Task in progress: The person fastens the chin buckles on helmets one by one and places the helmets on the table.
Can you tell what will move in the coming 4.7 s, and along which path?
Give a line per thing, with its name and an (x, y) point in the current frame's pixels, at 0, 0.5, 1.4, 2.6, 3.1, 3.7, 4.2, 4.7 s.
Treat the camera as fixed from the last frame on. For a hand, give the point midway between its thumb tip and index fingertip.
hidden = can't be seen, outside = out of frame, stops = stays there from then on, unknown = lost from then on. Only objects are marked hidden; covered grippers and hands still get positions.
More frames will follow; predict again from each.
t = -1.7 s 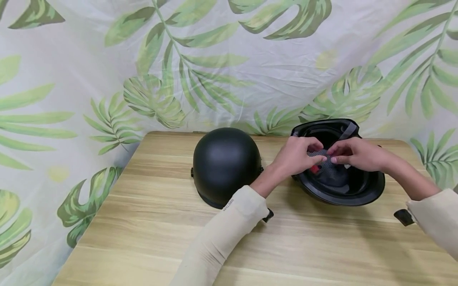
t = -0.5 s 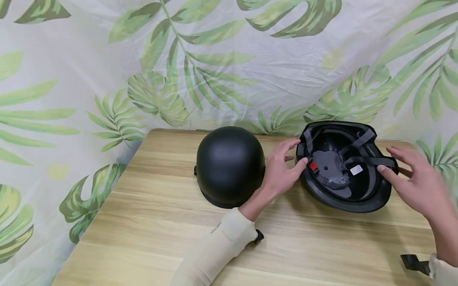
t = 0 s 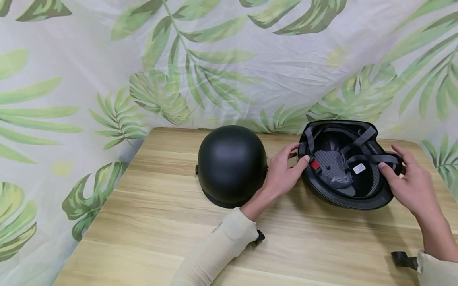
black helmet with red chin buckle: (348, 164) (347, 166) (339, 161) (328, 161) (323, 163) stops
right hand: (375, 154) (374, 159) (365, 162) (351, 171) (342, 177) (342, 177) (333, 182) (332, 183)

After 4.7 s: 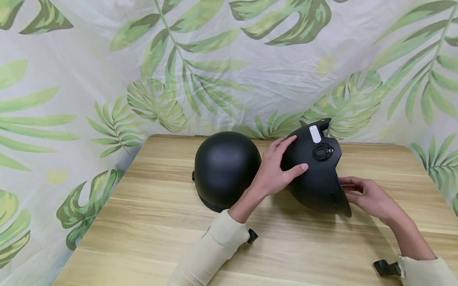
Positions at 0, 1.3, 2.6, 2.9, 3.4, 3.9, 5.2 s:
black helmet with red chin buckle: (314, 167) (311, 168) (318, 169) (323, 170) (323, 168) (327, 168) (334, 167)
right hand: (326, 186) (324, 149) (340, 141) (348, 143) (354, 144) unknown

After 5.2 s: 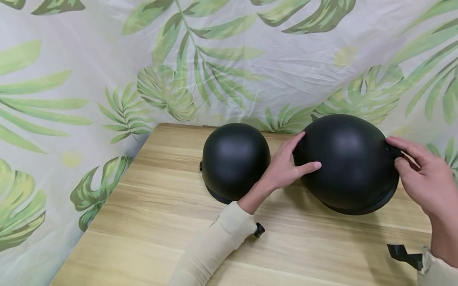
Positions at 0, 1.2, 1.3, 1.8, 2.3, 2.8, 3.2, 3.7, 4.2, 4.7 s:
black helmet with red chin buckle: (347, 164) (353, 171) (354, 171) (354, 173) (351, 177) (350, 177) (349, 177) (345, 178) (340, 179) (338, 180)
left hand: (302, 147) (310, 155) (311, 156) (315, 158) (316, 162) (315, 161) (316, 161) (312, 160) unknown
right hand: (383, 144) (374, 155) (375, 155) (376, 158) (373, 168) (371, 165) (371, 165) (367, 166) stops

